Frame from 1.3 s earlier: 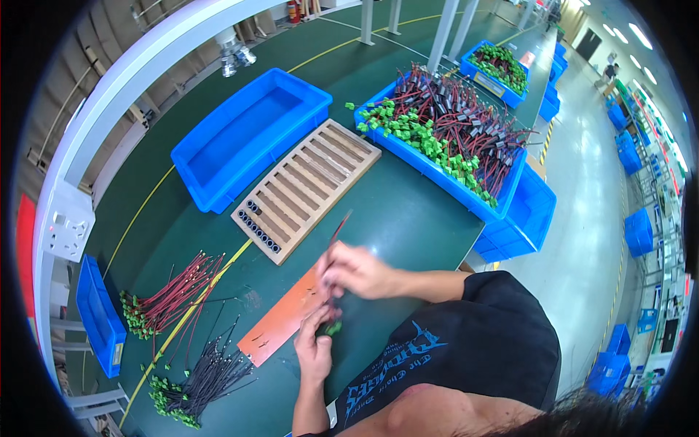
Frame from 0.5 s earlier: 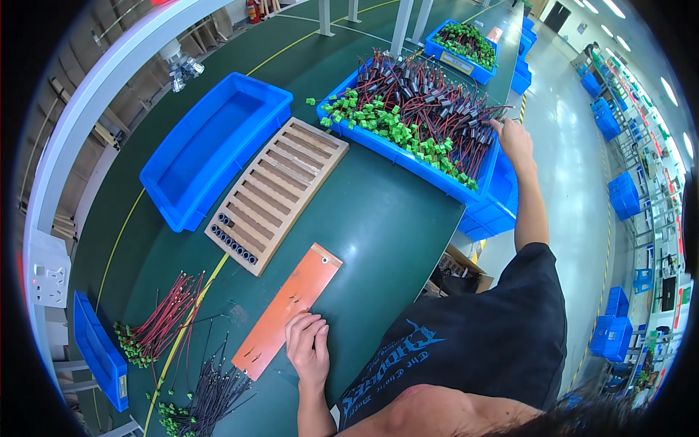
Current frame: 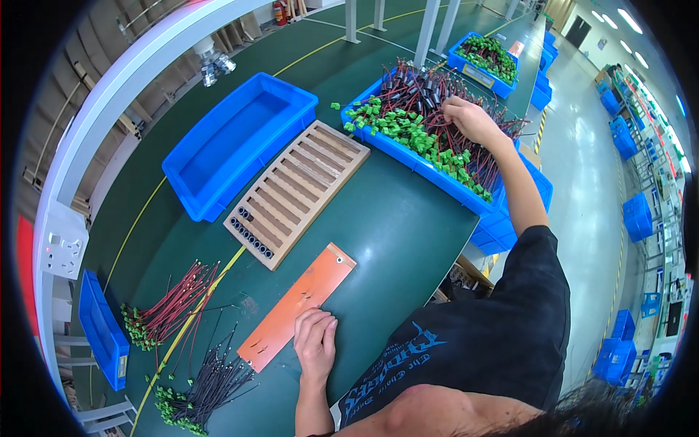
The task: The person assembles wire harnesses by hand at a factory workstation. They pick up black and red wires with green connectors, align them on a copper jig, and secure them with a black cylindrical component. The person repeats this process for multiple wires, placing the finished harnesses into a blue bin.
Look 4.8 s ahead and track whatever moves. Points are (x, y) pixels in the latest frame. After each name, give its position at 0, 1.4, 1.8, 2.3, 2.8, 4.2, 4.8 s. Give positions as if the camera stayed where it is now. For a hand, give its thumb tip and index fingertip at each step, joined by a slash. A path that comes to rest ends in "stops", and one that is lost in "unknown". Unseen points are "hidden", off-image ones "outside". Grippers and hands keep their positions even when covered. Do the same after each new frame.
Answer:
black wire with green connector: hidden hidden hidden hidden hidden (197, 344) (111, 417)
red wire with green connector: hidden hidden hidden hidden hidden (190, 329) (105, 422)
left hand: (334, 322)/(332, 320) (337, 321)/(334, 319) (339, 321)/(336, 320) (344, 322)/(339, 319) (344, 317)/(339, 313) (200, 311)/(199, 302) (104, 420)/(96, 413)
right hand: (453, 118)/(450, 118) (467, 137)/(454, 137) (421, 97)/(405, 90) (377, 98)/(369, 95) (253, 206)/(254, 195) (248, 209)/(253, 202) (246, 204)/(250, 196)

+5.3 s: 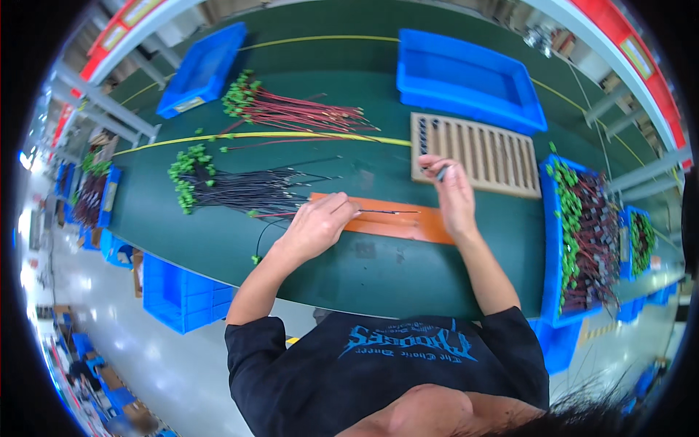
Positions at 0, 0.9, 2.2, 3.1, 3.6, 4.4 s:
black cylindrical ferrite core: (441, 173) (440, 207) (436, 210) (415, 218) (392, 212) (390, 215)
black wire with green connector: (317, 216) (347, 227) (379, 225) (413, 221) stops
red wire with green connector: (317, 213) (347, 226) (379, 224) (431, 219) (413, 220) (416, 224)
left hand: (352, 214)/(353, 211) (394, 223)/(393, 220) (392, 228)/(400, 201) (351, 230)/(354, 221) (324, 211)/(329, 200) (330, 206)/(331, 197)
right hand: (450, 169)/(433, 170) (452, 204)/(437, 202) (444, 210)/(434, 200) (428, 214)/(412, 202) (403, 214)/(388, 201) (398, 216)/(385, 204)

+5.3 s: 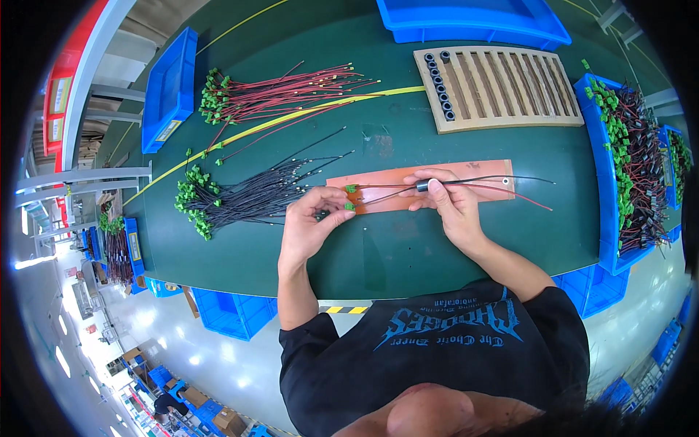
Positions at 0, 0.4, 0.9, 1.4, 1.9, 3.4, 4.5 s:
black cylindrical ferrite core: (423, 186) (423, 186) (423, 181) (420, 186) hidden (440, 170) (447, 168)
black wire with green connector: (448, 182) (450, 182) (452, 178) (455, 178) (424, 166) (423, 181) (440, 183)
red wire with green connector: (450, 184) (452, 185) (454, 180) (457, 181) (427, 163) (424, 149) (443, 182)
left hand: (348, 213)/(346, 197) (348, 204)/(349, 194) (350, 204)/(349, 193) (354, 202)/(350, 181) (397, 188)/(420, 167) (407, 164)/(408, 156) (428, 188)/(430, 184)
right hand: (435, 182)/(416, 174) (433, 184)/(415, 176) (434, 180)/(413, 174) (426, 182)/(408, 169) (408, 187)/(407, 187) (443, 167)/(443, 160) (454, 164)/(461, 163)

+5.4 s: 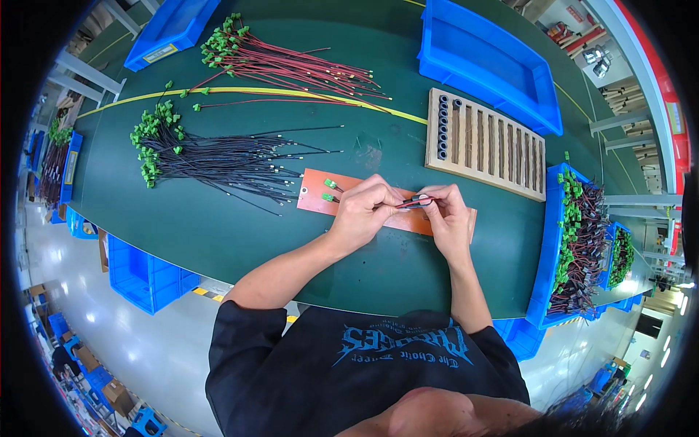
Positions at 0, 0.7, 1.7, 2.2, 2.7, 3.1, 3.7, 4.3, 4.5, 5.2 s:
black cylindrical ferrite core: (419, 201) (420, 204) (418, 203) (416, 202) (414, 202) (412, 205) (412, 206) (410, 203) (409, 205) (396, 216)
left hand: (397, 205)/(395, 206) (404, 210)/(396, 210) (398, 206)/(393, 205) (400, 206)/(396, 203) (397, 207)/(392, 206) (398, 209)/(395, 211) (397, 214)/(401, 214) (400, 207)/(391, 207) (399, 209)/(390, 207) (404, 219)/(409, 197)
right hand: (424, 197)/(428, 196) (424, 200)/(430, 198) (422, 201)/(428, 196) (423, 203)/(429, 194) (422, 206)/(427, 193) (423, 207)/(426, 193) (423, 207)/(430, 198) (425, 206)/(423, 198) (426, 206)/(424, 201) (452, 202)/(451, 198)

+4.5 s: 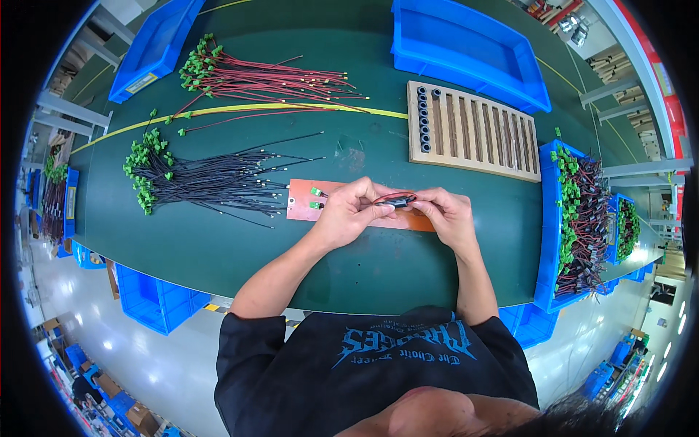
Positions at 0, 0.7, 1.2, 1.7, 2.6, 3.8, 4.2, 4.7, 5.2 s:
black cylindrical ferrite core: (398, 202) (385, 215) (387, 210) hidden hidden (389, 212) (390, 210) (390, 205) (388, 211)
black wire with green connector: (393, 200) (388, 214) (398, 209) (403, 214) (403, 206) (390, 210) (391, 209) (395, 206) (391, 210)
red wire with green connector: (395, 194) (389, 211) (400, 207) (405, 213) (405, 205) (390, 208) stops
left hand: (388, 208)/(378, 207) (393, 217)/(397, 194) (401, 211)/(405, 211) (403, 218)/(405, 217) (399, 211)/(401, 208) (376, 215)/(387, 202) (382, 214)/(391, 202) (380, 207)/(384, 201) (383, 219)/(380, 195)
right hand: (416, 202)/(413, 197) (441, 194)/(439, 190) (424, 205)/(421, 191) (437, 194)/(427, 200) (421, 200)/(417, 204) (411, 199)/(415, 206) (409, 197)/(415, 202) (420, 198)/(427, 206) (420, 208)/(430, 214)

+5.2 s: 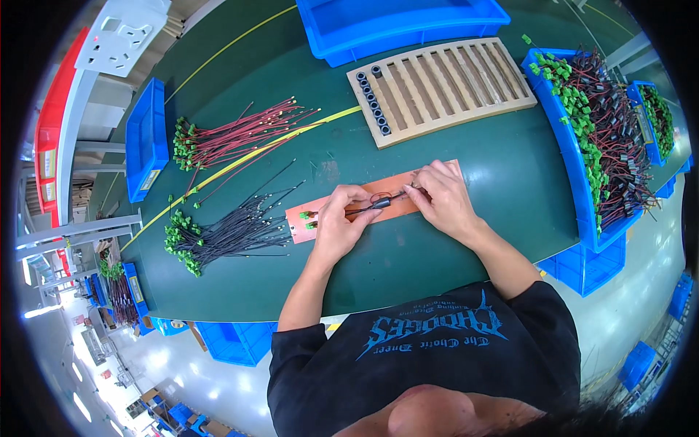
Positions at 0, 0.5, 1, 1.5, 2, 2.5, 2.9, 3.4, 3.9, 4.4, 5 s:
black cylindrical ferrite core: (381, 203) (382, 206) (385, 206) (387, 203) (389, 202) (388, 202) (391, 199) (393, 196) (387, 201) (392, 198) hidden
black wire with green connector: (382, 202) (384, 203) (388, 204) (389, 202) (390, 200) (391, 200) (394, 198) (396, 196) (391, 201) (392, 198) (375, 195)
red wire with green connector: (381, 197) (383, 200) (387, 200) (387, 198) (389, 197) (390, 197) (393, 195) (396, 193) (391, 200) (391, 195) (376, 192)
left hand: (380, 213)/(368, 192) (379, 211)/(368, 192) (380, 211)/(367, 197) (383, 209)/(375, 195) (385, 208)/(380, 194) (387, 208)/(382, 196) (390, 206)/(388, 196) (395, 197)/(392, 182) (424, 188)/(420, 192) (362, 188)/(365, 174) (367, 194)/(368, 177)
right hand: (410, 189)/(423, 191) (422, 184)/(432, 187) (428, 180)/(441, 186) (430, 176)/(443, 184) (434, 173)/(449, 183) (433, 174)/(447, 182) (433, 175)/(448, 183) (435, 175)/(450, 182) (434, 177)/(447, 182) (404, 201)/(409, 164) (396, 198)/(395, 193)

